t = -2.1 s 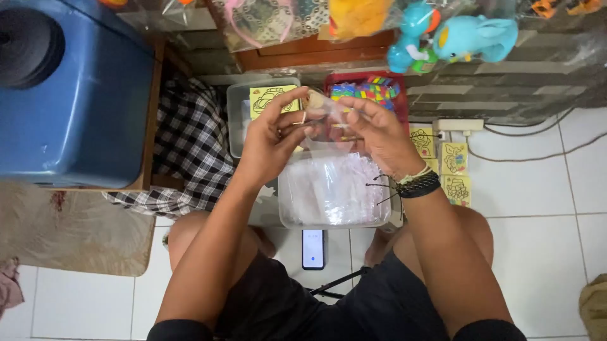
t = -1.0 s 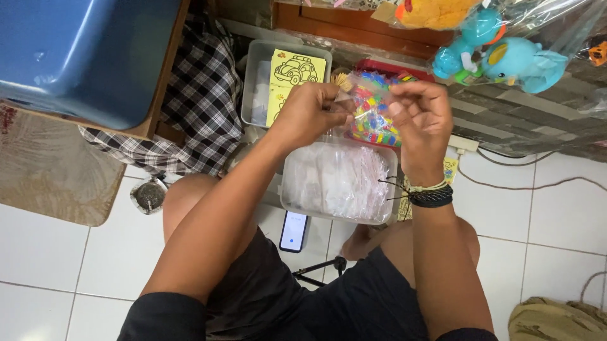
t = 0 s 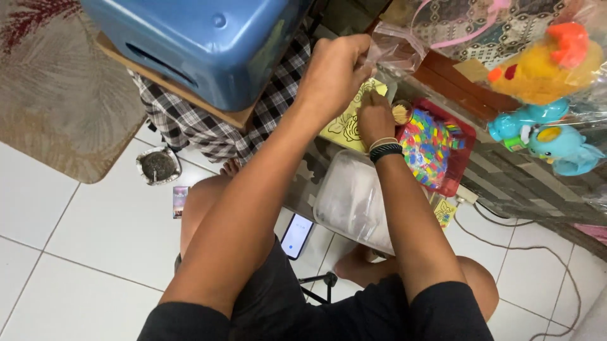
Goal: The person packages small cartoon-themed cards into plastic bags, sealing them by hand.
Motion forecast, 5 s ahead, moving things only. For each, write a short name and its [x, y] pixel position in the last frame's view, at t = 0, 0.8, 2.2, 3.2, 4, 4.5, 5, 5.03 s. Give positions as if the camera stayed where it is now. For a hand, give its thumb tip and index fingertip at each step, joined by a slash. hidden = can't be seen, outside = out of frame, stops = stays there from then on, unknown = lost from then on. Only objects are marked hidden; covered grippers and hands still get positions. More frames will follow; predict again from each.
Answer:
clear plastic bag: [394, 52] [394, 48] [428, 143] [443, 132] [414, 154] [415, 148] [412, 152] [411, 152]
yellow card with car drawing: [372, 90] [381, 111] [510, 112] [454, 133] [421, 160] [421, 152] [419, 157] [417, 157]
left hand: [368, 73]/[363, 63] [376, 73]/[378, 59] [429, 146]/[440, 132] [431, 139]/[435, 129] [430, 160]/[451, 140] [412, 160]/[424, 131] [405, 154]/[406, 148] [404, 154]/[407, 147]
right hand: [360, 110]/[368, 92] [399, 123]/[397, 122] [492, 134]/[546, 108] [489, 131]/[487, 125] [453, 156]/[445, 152] [436, 155]/[440, 149] [437, 159]/[438, 153] [436, 159]/[437, 153]

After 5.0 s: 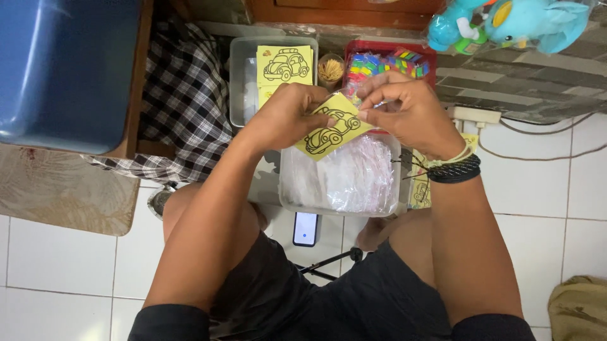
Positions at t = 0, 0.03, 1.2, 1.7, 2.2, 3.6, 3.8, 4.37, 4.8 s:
clear plastic bag: [336, 121] [335, 122] [306, 78] [316, 70] [335, 86] [344, 95] [342, 96] [313, 43] [312, 48]
yellow card with car drawing: [332, 126] [331, 126] [300, 95] [309, 91] [325, 100] [337, 106] [336, 106] [311, 55] [307, 60]
strip of small multicolored packets: hidden hidden hidden [414, 83] [418, 70] [349, 100] [345, 105] [312, 65] [309, 70]
left hand: [330, 126]/[328, 119] [329, 126]/[330, 118] [295, 91]/[292, 79] [306, 89]/[299, 75] [318, 102]/[317, 83] [334, 105]/[334, 93] [335, 101]/[336, 94] [292, 56]/[294, 45] [287, 58]/[289, 43]
right hand: [364, 117]/[361, 112] [363, 118]/[361, 112] [408, 119]/[404, 110] [424, 78]/[421, 75] [444, 71]/[448, 65] [362, 96]/[365, 90] [363, 89]/[361, 86] [389, 52]/[386, 39] [352, 89]/[337, 69]

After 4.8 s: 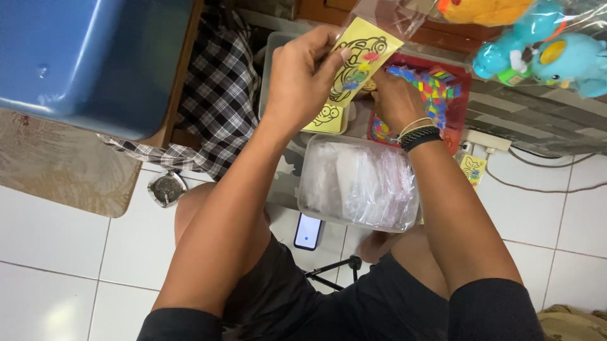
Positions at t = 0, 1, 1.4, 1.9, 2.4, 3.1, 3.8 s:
clear plastic bag: [368, 49] [366, 43] [375, 90] [392, 111] [390, 112] [405, 101] [377, 110]
yellow card with car drawing: [360, 61] [358, 59] [364, 100] [386, 118] [386, 117] [396, 110] [377, 114]
strip of small multicolored packets: [360, 71] [361, 72] [364, 107] [386, 129] [392, 129] [400, 131] [373, 132]
thin wooden stick: hidden [415, 70] [459, 79] [416, 93] hidden hidden hidden
left hand: [341, 56]/[346, 40] [342, 55]/[347, 39] [354, 91]/[355, 83] [375, 111]/[380, 105] [382, 109]/[387, 99] [385, 103]/[395, 91] [372, 76]/[382, 70]
right hand: [381, 95]/[369, 74] [424, 63]/[433, 51] [490, 78]/[523, 61] [422, 94]/[440, 76] [410, 92]/[428, 76] [423, 100]/[431, 100] [409, 91]/[410, 88]

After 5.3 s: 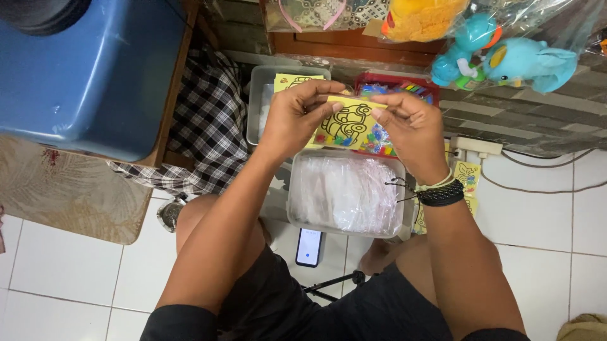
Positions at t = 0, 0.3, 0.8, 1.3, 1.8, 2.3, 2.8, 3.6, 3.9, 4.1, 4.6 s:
clear plastic bag: [347, 121] [346, 122] [352, 121] [357, 119] [360, 112] [369, 108] [374, 103] [363, 113] [360, 111] [362, 110] [428, 123]
yellow card with car drawing: [347, 123] [346, 124] [352, 122] [359, 120] [361, 112] [370, 108] [375, 103] [363, 113] [360, 111] [364, 110] [428, 123]
strip of small multicolored packets: [339, 140] [339, 142] [344, 139] [345, 145] [349, 138] [356, 133] [367, 129] [356, 139] [352, 138] [359, 138] [430, 147]
left hand: [340, 106]/[343, 86] [333, 107]/[334, 98] [336, 100]/[339, 99] [337, 112]/[337, 101] [338, 111]/[337, 102] [347, 125]/[346, 117] [353, 134]/[354, 120] [339, 97]/[341, 86] [329, 88]/[335, 86] [334, 87]/[338, 85] [324, 88]/[327, 80]
right hand: [373, 112]/[374, 97] [374, 113]/[374, 104] [381, 106]/[383, 102] [382, 110]/[387, 106] [384, 102]/[388, 102] [393, 97]/[397, 99] [401, 94]/[405, 95] [389, 113]/[395, 107] [386, 109]/[390, 103] [391, 108]/[394, 100] [470, 120]/[481, 115]

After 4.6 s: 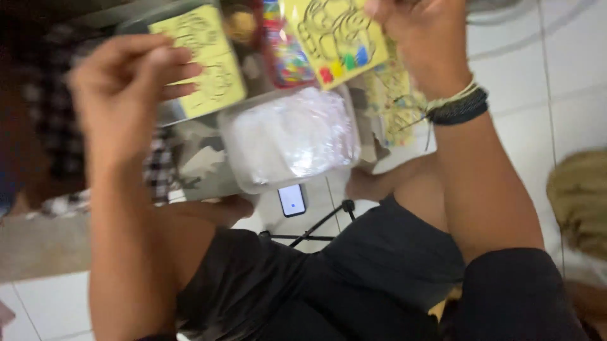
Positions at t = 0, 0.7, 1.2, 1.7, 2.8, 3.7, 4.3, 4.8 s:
clear plastic bag: [334, 33] [462, 78] [434, 117] [434, 119] [426, 95] stops
yellow card with car drawing: [334, 33] [462, 78] [434, 117] [434, 119] [426, 95] stops
strip of small multicolored packets: [344, 64] [459, 96] [436, 127] [437, 131] [422, 106] hidden hidden hidden
clear plastic bag: hidden hidden hidden hidden [273, 125] [261, 102] [268, 89] [270, 68]
left hand: [165, 56]/[165, 43] [153, 79]/[156, 64] [147, 95]/[147, 81] [162, 95]/[161, 83] [264, 140]/[266, 119] [258, 121]/[255, 100] [249, 102]/[240, 65] [245, 115]/[237, 48]
right hand: [371, 9]/outside [493, 74]/[501, 76] [459, 110]/[462, 107] [459, 112]/[463, 111] [487, 29]/[485, 23] [263, 97]/[249, 73] [293, 94]/[280, 61] [299, 62]/[289, 54]

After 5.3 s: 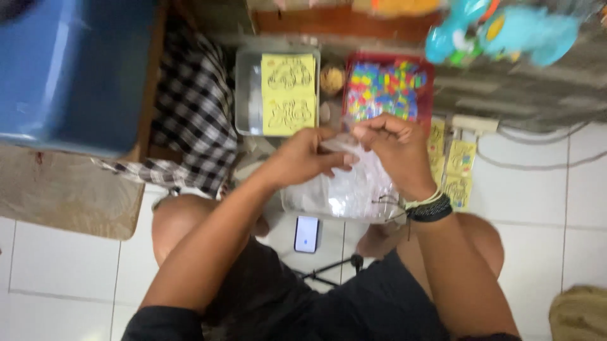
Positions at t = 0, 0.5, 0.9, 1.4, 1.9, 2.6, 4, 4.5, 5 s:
clear plastic bag: [346, 150] [347, 119] [341, 114] [275, 50] [255, 51] [254, 58] [323, 124] [318, 130] [317, 126]
yellow card with fish drawing: [288, 114] [288, 114] [288, 114] [288, 114] [288, 114] [285, 114] [361, 82] [347, 95] [312, 134]
left hand: [345, 161]/[351, 139] [334, 130]/[336, 119] [320, 113]/[322, 104] [271, 68]/[265, 56] [253, 69]/[246, 57] [252, 72]/[248, 66] [331, 126]/[331, 121] [325, 128]/[325, 122] [329, 122]/[333, 116]
right hand: [356, 132]/[359, 125] [359, 126]/[369, 104] [357, 119]/[359, 115] [309, 130]/[305, 119] [306, 118]/[301, 104] [313, 121]/[308, 116] [377, 99]/[403, 52] [381, 90]/[389, 74] [335, 125]/[337, 113]

